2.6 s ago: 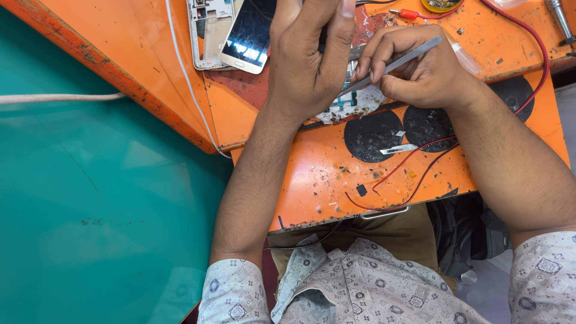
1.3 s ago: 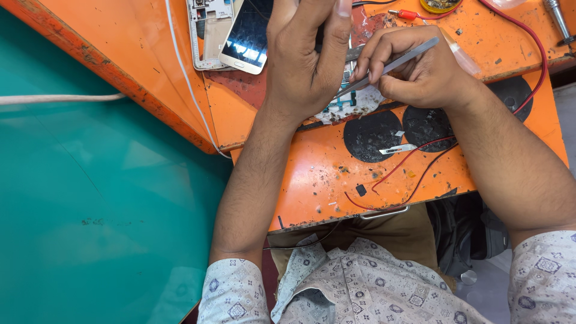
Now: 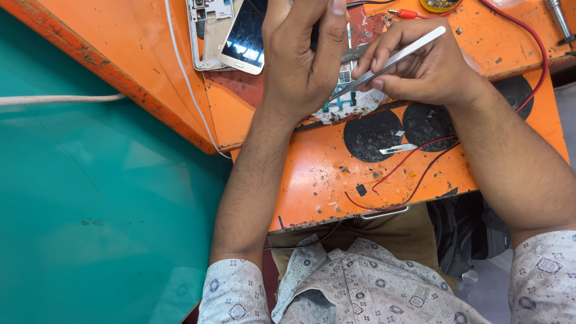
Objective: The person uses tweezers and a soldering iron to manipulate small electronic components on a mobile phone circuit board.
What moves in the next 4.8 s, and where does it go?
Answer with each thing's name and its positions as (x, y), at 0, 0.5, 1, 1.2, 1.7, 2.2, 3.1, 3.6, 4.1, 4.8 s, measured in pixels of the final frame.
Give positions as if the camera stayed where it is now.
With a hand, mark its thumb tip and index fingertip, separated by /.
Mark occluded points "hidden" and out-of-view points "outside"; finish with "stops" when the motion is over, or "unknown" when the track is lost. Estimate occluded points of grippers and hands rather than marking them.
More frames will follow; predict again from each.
metal tweezers: (386, 65) (394, 53) (380, 64) (377, 66) (377, 65) (377, 65) (379, 63) (381, 63) (388, 62) (387, 63)
right hand: (377, 77)/(379, 67) (377, 70)/(386, 60) (365, 81)/(371, 70) (363, 82)/(366, 71) (364, 81)/(367, 71) (365, 80)/(367, 70) (365, 80)/(368, 69) (367, 79)/(371, 67) (371, 81)/(377, 68) (370, 81)/(376, 68)

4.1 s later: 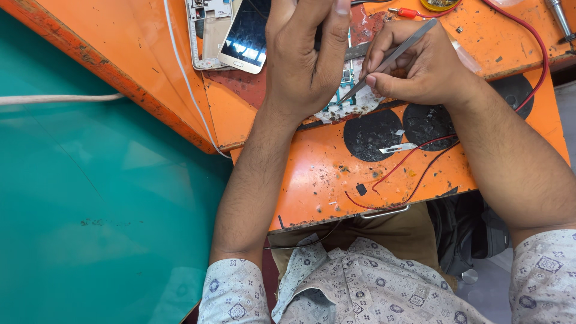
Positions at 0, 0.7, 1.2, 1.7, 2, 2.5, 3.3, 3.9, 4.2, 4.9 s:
metal tweezers: (388, 61) (386, 62) (380, 64) stops
left hand: (342, 5)/outside (338, 4)/(349, 1) (342, 6)/(353, 2) (346, 8)/(357, 4) (339, 5)/(352, 1) (344, 8)/(354, 4) (341, 7)/(352, 1) (345, 9)/(353, 14) (343, 8)/(351, 11) (343, 8)/(353, 8)
right hand: (371, 80)/(377, 67) (370, 80)/(376, 67) (366, 80)/(369, 68) (366, 81)/(371, 70) (365, 82)/(370, 69) (366, 82)/(371, 71) (364, 83)/(367, 74) stops

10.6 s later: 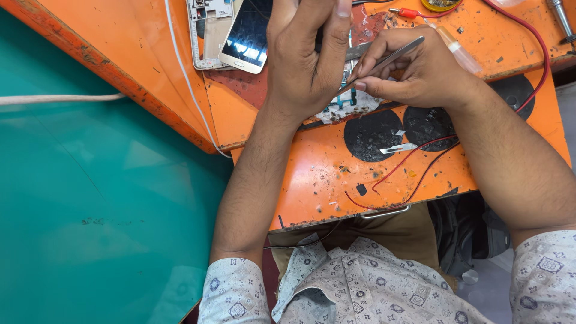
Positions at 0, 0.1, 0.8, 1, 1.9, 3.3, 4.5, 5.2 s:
metal tweezers: (377, 67) (377, 68) (377, 68) (377, 68) (378, 67) (395, 54) stops
right hand: (362, 83)/(366, 75) (363, 84)/(366, 75) (363, 84)/(366, 75) (363, 84)/(366, 75) (363, 83)/(367, 75) (375, 72)/(384, 61) stops

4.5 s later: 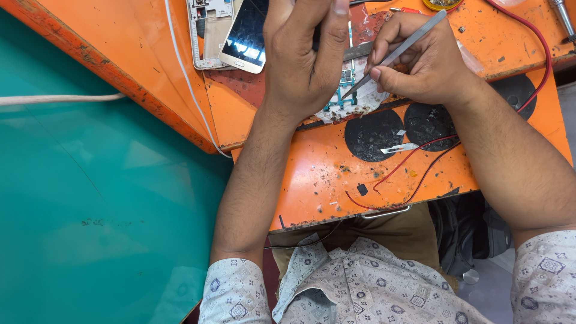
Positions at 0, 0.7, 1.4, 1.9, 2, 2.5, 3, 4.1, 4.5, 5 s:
metal tweezers: (394, 55) (395, 56) (397, 80) (436, 189) hidden hidden hidden hidden hidden hidden
black-handled hot air soldering tool with metal spring: (317, 38) (316, 37) (310, 50) (305, 92) (289, 91) (278, 102) (283, 105) (285, 104) (280, 103) (280, 97)
left hand: (342, 7)/(352, 1) (340, 7)/(350, 8) (334, 29)/outside (320, 99)/(325, 69) (306, 102)/(308, 66) (292, 112)/(296, 79) (297, 114)/(299, 83) (300, 114)/(301, 83) (296, 114)/(299, 83) (295, 110)/(298, 78)
right hand: (375, 72)/(385, 62) (375, 74)/(384, 63) (389, 80)/(377, 85) (412, 256)/(418, 253) (443, 247)/(453, 240) (419, 169)/(424, 155) (408, 143)/(409, 126) (402, 136)/(393, 117) (407, 151)/(397, 130) (411, 188)/(399, 159)

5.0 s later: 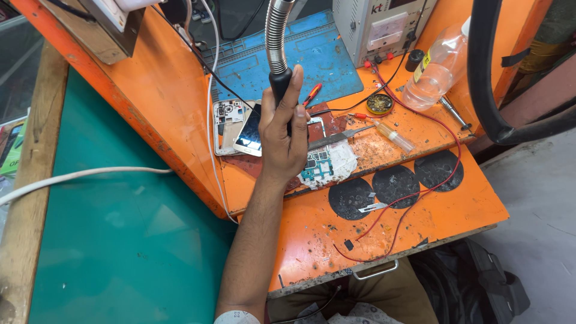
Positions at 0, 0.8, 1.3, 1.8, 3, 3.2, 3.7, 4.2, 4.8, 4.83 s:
metal tweezers: hidden (417, 126) (405, 74) (405, 77) (404, 80) stops
black-handled hot air soldering tool with metal spring: (281, 93) (289, 33) (302, 26) (308, 24) (312, 26) stops
left hand: (297, 106)/(299, 73) (307, 11)/(316, 7) outside/(337, 8) outside/(338, 11) (337, 1)/(344, 13) (338, 3)/(344, 13) (340, 5)/(347, 18) stops
right hand: (415, 184)/(403, 155) (400, 137)/(362, 129) (437, 60)/(381, 69) (426, 65)/(382, 74) (420, 64)/(387, 80) (418, 61)/(386, 79) (399, 69)/(387, 86) (397, 67)/(386, 85) stops

